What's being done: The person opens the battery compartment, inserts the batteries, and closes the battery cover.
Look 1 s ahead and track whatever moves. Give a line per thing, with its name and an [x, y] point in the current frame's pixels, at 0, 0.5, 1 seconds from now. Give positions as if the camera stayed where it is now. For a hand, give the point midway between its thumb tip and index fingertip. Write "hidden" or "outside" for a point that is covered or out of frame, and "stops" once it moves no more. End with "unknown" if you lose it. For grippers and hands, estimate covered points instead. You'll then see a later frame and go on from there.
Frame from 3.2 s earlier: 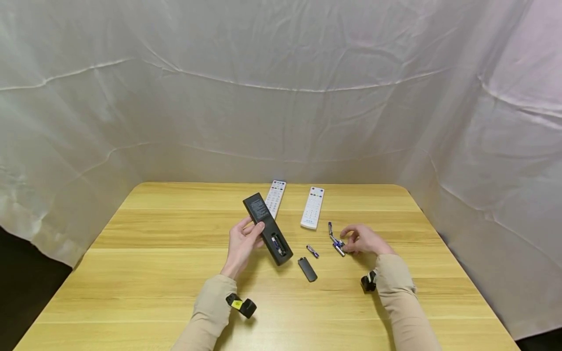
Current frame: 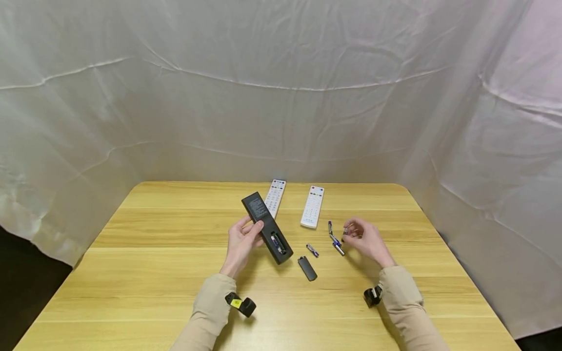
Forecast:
blue and silver battery: [348, 231] [337, 232] [322, 235]
right hand: [346, 233] [338, 233] [325, 235]

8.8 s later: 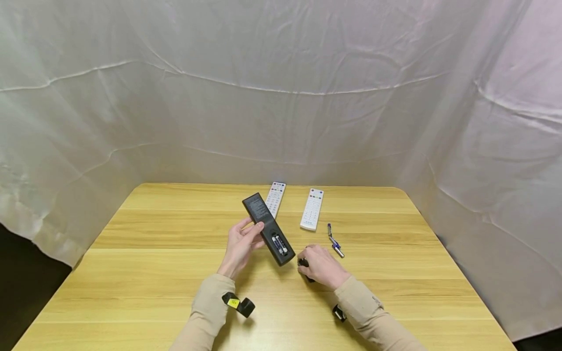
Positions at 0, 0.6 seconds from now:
black battery cover: [306, 269] [302, 254]
right hand: [300, 268] [297, 253]

